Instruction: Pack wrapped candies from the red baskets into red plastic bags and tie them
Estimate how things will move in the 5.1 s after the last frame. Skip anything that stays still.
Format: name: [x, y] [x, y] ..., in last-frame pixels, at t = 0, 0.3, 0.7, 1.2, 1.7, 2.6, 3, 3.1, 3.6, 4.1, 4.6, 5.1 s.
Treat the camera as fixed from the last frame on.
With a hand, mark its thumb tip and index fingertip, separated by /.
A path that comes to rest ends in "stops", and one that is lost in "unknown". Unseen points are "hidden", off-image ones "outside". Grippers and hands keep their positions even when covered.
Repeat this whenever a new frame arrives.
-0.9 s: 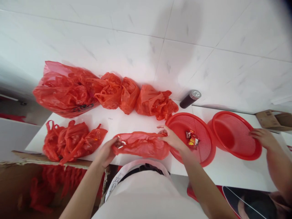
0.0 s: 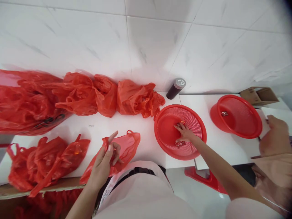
red plastic bag: [120, 152] [136, 140] [141, 136] [141, 137] [139, 141] [138, 140] [138, 140] [138, 140] [133, 145] [124, 149] [97, 183] [118, 165]
handful of wrapped candies: [182, 126] [182, 126] [183, 132] [186, 132] [141, 143] [132, 142] [130, 144] [131, 144] [130, 145] [119, 151] hidden hidden
handful of wrapped candies: [180, 144] [180, 144] [180, 144] [180, 144] [180, 144] [169, 137] [166, 134] [164, 132] [131, 149] [100, 172] hidden hidden
left hand: [113, 145]/[115, 133] [117, 144]/[120, 133] [129, 148]/[129, 140] [128, 150]/[125, 138] [131, 153]/[126, 139] [130, 151]/[125, 138] [126, 154]/[124, 144] [125, 155]/[124, 145] [108, 161]/[111, 158] [80, 178]/[86, 181] [121, 175]/[123, 174] [106, 171]/[115, 171]
right hand: [177, 141]/[175, 125] [179, 147]/[177, 128] [177, 143]/[178, 131] [181, 134]/[182, 134] [141, 138]/[141, 138] [167, 139]/[167, 133] unknown

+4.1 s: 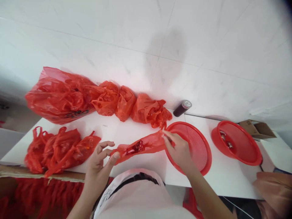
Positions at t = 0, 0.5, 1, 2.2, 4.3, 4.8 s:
red plastic bag: [139, 147] [115, 169] [132, 160] [123, 154] [98, 157] [98, 157]
left hand: [117, 153]/[117, 158] [143, 161]/[143, 162] [132, 155]/[137, 158] [100, 174]/[109, 173] [183, 145]/[180, 137] [157, 124]/[156, 123]
right hand: [165, 140]/[160, 132] [134, 169]/[126, 162] [141, 161]/[139, 157] [142, 141]/[143, 147] unknown

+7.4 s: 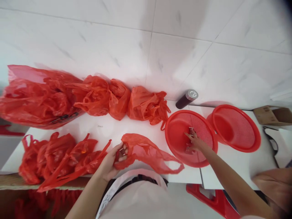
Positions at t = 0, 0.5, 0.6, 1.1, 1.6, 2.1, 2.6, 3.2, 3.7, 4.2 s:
red plastic bag: [144, 152] [145, 152] [147, 155] [144, 160] [147, 157] [148, 154] [146, 155] [143, 156] [139, 159] [135, 170]
handful of wrapped candies: [190, 147] [191, 142] [192, 140] [146, 158] [151, 159] [153, 155] [153, 155] [138, 160] [137, 161] [130, 171]
handful of wrapped candies: [192, 131] [192, 131] [192, 131] [192, 131] [192, 131] [190, 138] [169, 147] [150, 157] [140, 164] [138, 176]
left hand: [124, 144]/[124, 149] [131, 149]/[133, 153] [132, 151]/[135, 151] [134, 156]/[137, 153] [135, 156]/[137, 157] [137, 154]/[138, 158] [137, 154]/[138, 154] [134, 158]/[135, 153] [128, 166]/[126, 169] [114, 174]/[114, 181]

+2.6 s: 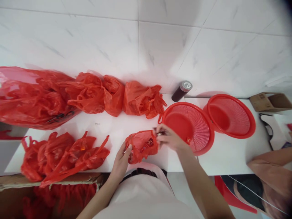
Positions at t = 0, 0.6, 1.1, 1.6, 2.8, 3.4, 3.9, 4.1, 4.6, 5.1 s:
red plastic bag: [141, 146] [138, 148] [134, 151] [128, 164] [115, 177] [107, 197] [103, 185] [110, 189] [118, 173] [116, 163]
handful of wrapped candies: [147, 144] [132, 149] [130, 152] [122, 163] hidden hidden hidden hidden hidden hidden
handful of wrapped candies: [160, 134] [142, 145] [133, 152] [130, 163] hidden hidden hidden hidden hidden hidden
left hand: [131, 145]/[134, 145] [129, 149]/[131, 145] [123, 156]/[122, 159] [109, 164]/[110, 170] [95, 169]/[104, 169] [133, 181]/[137, 182] [121, 183]/[128, 185] [118, 182]/[125, 186] [109, 173]/[118, 169] [109, 167]/[110, 154]
right hand: [156, 138]/[156, 133] [186, 140]/[186, 137] [145, 142]/[143, 140] [147, 154]/[147, 155] [144, 160]/[145, 162] [113, 193]/[104, 188] [123, 184]/[123, 182] [120, 165]/[115, 163] [138, 152]/[141, 158] [136, 148]/[138, 152]

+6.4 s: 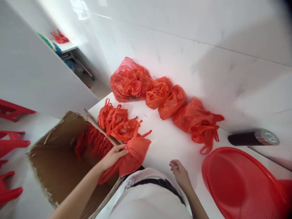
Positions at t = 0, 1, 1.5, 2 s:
red plastic bag: [133, 155] [84, 151] [84, 149] [75, 138]
left hand: [129, 150]/[132, 149] [82, 153]/[80, 154] [81, 153]/[79, 151] [96, 128]/[97, 125]

